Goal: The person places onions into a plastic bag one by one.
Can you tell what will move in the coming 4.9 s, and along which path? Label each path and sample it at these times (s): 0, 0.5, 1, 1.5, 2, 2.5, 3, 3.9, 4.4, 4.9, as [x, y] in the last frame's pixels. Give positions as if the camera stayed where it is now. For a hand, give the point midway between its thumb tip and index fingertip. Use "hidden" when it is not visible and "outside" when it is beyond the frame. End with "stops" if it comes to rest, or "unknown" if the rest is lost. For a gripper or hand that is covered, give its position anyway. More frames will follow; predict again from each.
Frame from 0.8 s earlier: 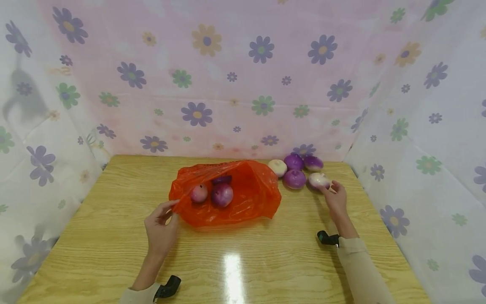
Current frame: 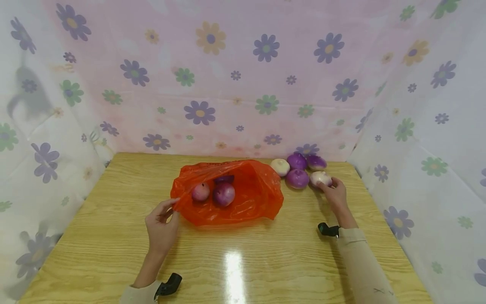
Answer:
white onion with purple streaks: [320, 179] [321, 182] [318, 184] [301, 190] [274, 201] [237, 211] [219, 208] [212, 205] [215, 206] [217, 204]
right hand: [332, 180] [331, 182] [328, 184] [311, 192] [285, 202] [247, 210] [229, 205] [220, 202] [223, 202] [224, 200]

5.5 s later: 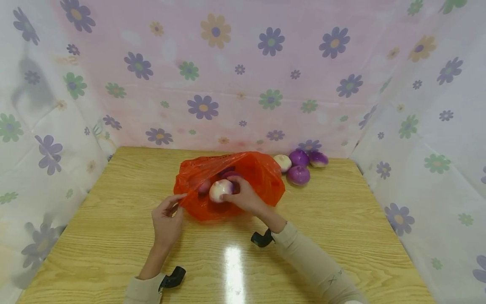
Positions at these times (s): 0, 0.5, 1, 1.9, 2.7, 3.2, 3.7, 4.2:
white onion with purple streaks: [222, 191] [214, 192] [213, 186] [211, 186] [210, 193] stops
right hand: [227, 188] [219, 189] [217, 182] [215, 181] [228, 181] [282, 167] [312, 173] [307, 172]

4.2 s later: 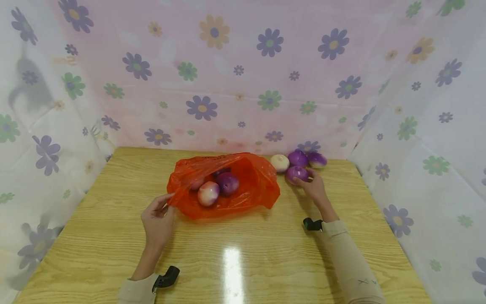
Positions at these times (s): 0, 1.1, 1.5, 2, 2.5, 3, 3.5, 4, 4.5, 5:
light purple onion: [297, 175] [300, 169] [296, 166] [275, 178] [245, 190] [225, 190] [217, 185] [216, 178] [215, 174] [212, 176]
right hand: [305, 174] [307, 170] [305, 168] [284, 179] [254, 192] [234, 189] [224, 182] [221, 174] stops

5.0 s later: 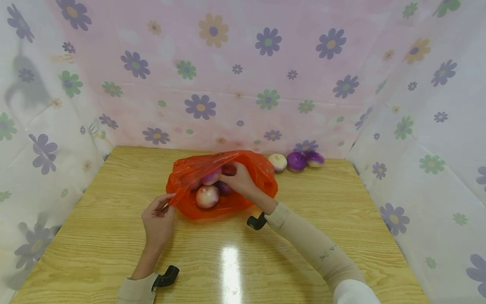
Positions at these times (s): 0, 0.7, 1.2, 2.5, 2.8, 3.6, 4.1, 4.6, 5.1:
right hand: [220, 170] [239, 172] [276, 157] [317, 173] [321, 171] [329, 156] [325, 157] [322, 158] [319, 162]

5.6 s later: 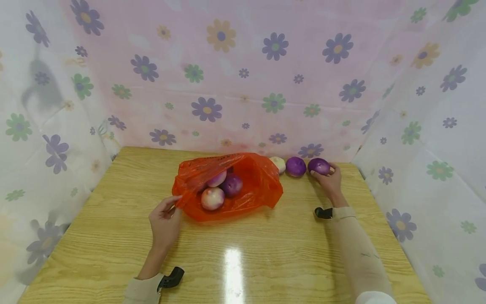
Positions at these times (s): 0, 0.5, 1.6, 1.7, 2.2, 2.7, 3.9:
purple onion with pale underside: [319, 167] [317, 167] [302, 174] [299, 176] [267, 193] [240, 183] [243, 168]
right hand: [327, 167] [324, 168] [310, 172] [308, 174] [275, 188] [247, 179] [250, 163]

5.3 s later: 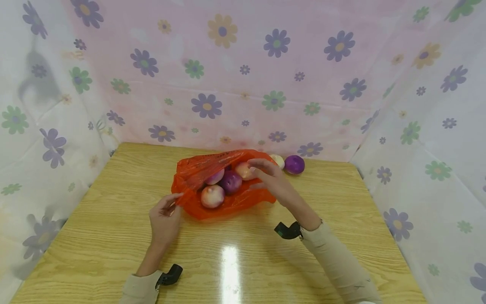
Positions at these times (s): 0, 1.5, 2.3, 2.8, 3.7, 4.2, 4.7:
deep purple onion: [294, 165] [295, 165] [295, 163] [294, 162] [280, 167] [256, 187] [238, 192]
right hand: [254, 166] [306, 162] [304, 161] [302, 161] [289, 168] [266, 186] [246, 189]

